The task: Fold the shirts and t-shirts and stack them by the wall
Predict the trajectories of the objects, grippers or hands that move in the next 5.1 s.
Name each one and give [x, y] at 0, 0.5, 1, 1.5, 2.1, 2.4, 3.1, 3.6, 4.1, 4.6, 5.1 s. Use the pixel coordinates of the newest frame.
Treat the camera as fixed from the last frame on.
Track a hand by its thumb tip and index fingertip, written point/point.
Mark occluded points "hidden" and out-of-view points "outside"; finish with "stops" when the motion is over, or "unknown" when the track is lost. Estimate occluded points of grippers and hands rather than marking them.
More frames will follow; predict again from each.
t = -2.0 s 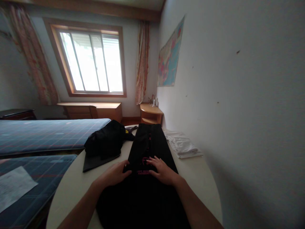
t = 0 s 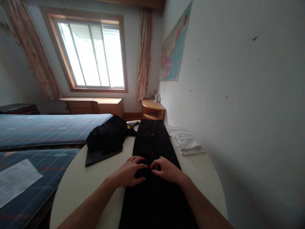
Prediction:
black t-shirt with red print: [152, 162] [151, 163] [152, 163] [152, 161] [152, 161] [153, 161] [153, 153] [155, 156] stops
left hand: [143, 181]/[148, 168] [146, 197]/[151, 175] [146, 171]/[149, 160] [146, 174]/[150, 158] [148, 175]/[150, 159] [149, 172]/[150, 157] [147, 162]/[149, 151] [145, 218]/[157, 184] [145, 224]/[147, 219] [131, 217]/[150, 199] [126, 199]/[145, 192]
right hand: [153, 172]/[150, 170] [155, 187]/[151, 163] [156, 161]/[156, 156] [152, 143]/[154, 144] [150, 157]/[150, 148] [151, 158]/[152, 150] [151, 153]/[151, 146] [152, 202]/[152, 178] outside/[160, 205] [168, 207]/[156, 197] [200, 228]/[172, 196]

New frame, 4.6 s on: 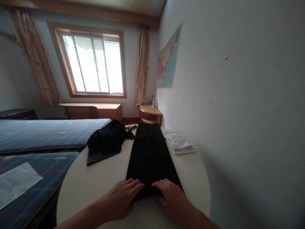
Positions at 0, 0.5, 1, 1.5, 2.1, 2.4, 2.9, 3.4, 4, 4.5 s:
black t-shirt with red print: [150, 154] [151, 154] [150, 156] [151, 154] [150, 152] [151, 152] [148, 172] [149, 173] [150, 181] [150, 178]
left hand: [129, 205]/[145, 190] [124, 191]/[141, 184] [121, 202]/[140, 199] [132, 149]/[134, 150] [136, 174]/[141, 162] [135, 174]/[139, 172] outside/[131, 226] [136, 176]/[139, 169] [134, 192]/[136, 181] [134, 182]/[142, 176]
right hand: [160, 195]/[151, 189] [186, 211]/[164, 187] [182, 200]/[174, 197] [170, 144]/[168, 144] [161, 169]/[158, 161] [164, 173]/[159, 170] outside/[162, 226] [160, 183]/[156, 168] [165, 191]/[166, 182] [164, 181]/[163, 178]

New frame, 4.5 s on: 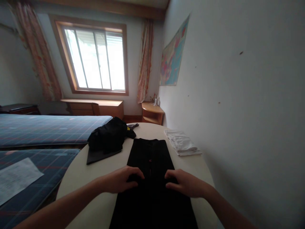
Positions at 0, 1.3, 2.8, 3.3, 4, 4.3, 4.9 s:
black t-shirt with red print: [152, 182] [152, 188] [151, 183] [151, 182] [150, 179] stops
left hand: [135, 186]/[143, 179] [143, 176]/[146, 161] [136, 151]/[138, 148] [148, 155]/[147, 148] [147, 148]/[146, 144] [143, 147]/[141, 143] [145, 160]/[146, 151]
right hand: [168, 186]/[166, 182] [156, 181]/[154, 164] [161, 150]/[160, 149] [150, 158]/[151, 149] [150, 148]/[152, 145] [155, 149]/[158, 144] [154, 150]/[156, 144]

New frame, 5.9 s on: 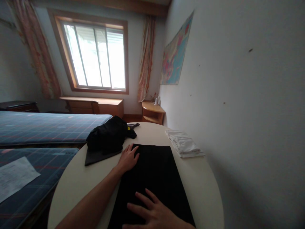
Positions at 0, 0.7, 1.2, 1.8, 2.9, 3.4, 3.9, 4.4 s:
black t-shirt with red print: [152, 181] [151, 180] [151, 179] [152, 171] [152, 185] stops
left hand: [137, 154]/[138, 147] [135, 151]/[133, 140] [136, 153]/[137, 149] [138, 137]/[138, 131] [118, 198]/[127, 193] [147, 166]/[151, 157] [148, 174]/[148, 159] [145, 164]/[143, 159]
right hand: outside/[126, 228] [156, 160]/[157, 151] [163, 154]/[165, 152] [167, 139]/[167, 134] [184, 207]/[170, 194] [153, 168]/[153, 157] [148, 184]/[150, 165] [148, 185]/[151, 165]

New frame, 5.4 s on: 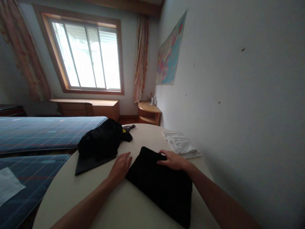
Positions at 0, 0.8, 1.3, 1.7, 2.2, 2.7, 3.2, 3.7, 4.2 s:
black t-shirt with red print: [162, 181] [177, 133] [182, 141] stops
black t-shirt with grey print: [100, 139] [100, 139] [100, 139] [100, 139] [100, 139] [101, 138] [121, 147] [134, 162] [136, 161]
left hand: [131, 157]/[131, 153] [131, 163]/[133, 157] [131, 164]/[133, 157] [131, 164]/[133, 157] [129, 159]/[131, 152] [112, 149]/[110, 141] [133, 164]/[143, 154] [147, 179]/[145, 154] [130, 160]/[133, 158]
right hand: [158, 163]/[158, 157] [176, 123]/[179, 121] [181, 130]/[187, 128] [172, 135]/[178, 133] [153, 150]/[157, 144] [152, 159]/[153, 152] [149, 166]/[150, 147] [156, 160]/[154, 159] [160, 168]/[154, 157]

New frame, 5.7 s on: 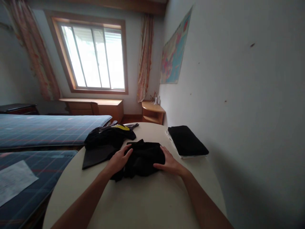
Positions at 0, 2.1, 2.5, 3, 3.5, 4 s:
black t-shirt with grey print: [142, 160] [140, 163] [141, 157] [143, 154] stops
left hand: [131, 150]/[131, 145] [118, 149]/[119, 143] [119, 148]/[108, 139] [120, 146]/[120, 141] [124, 154]/[117, 138] [118, 141]/[116, 139]
right hand: [155, 165]/[160, 147] [164, 151]/[166, 147] [166, 147]/[171, 140] [169, 146]/[179, 137] [162, 155]/[165, 145] [160, 164]/[158, 166]

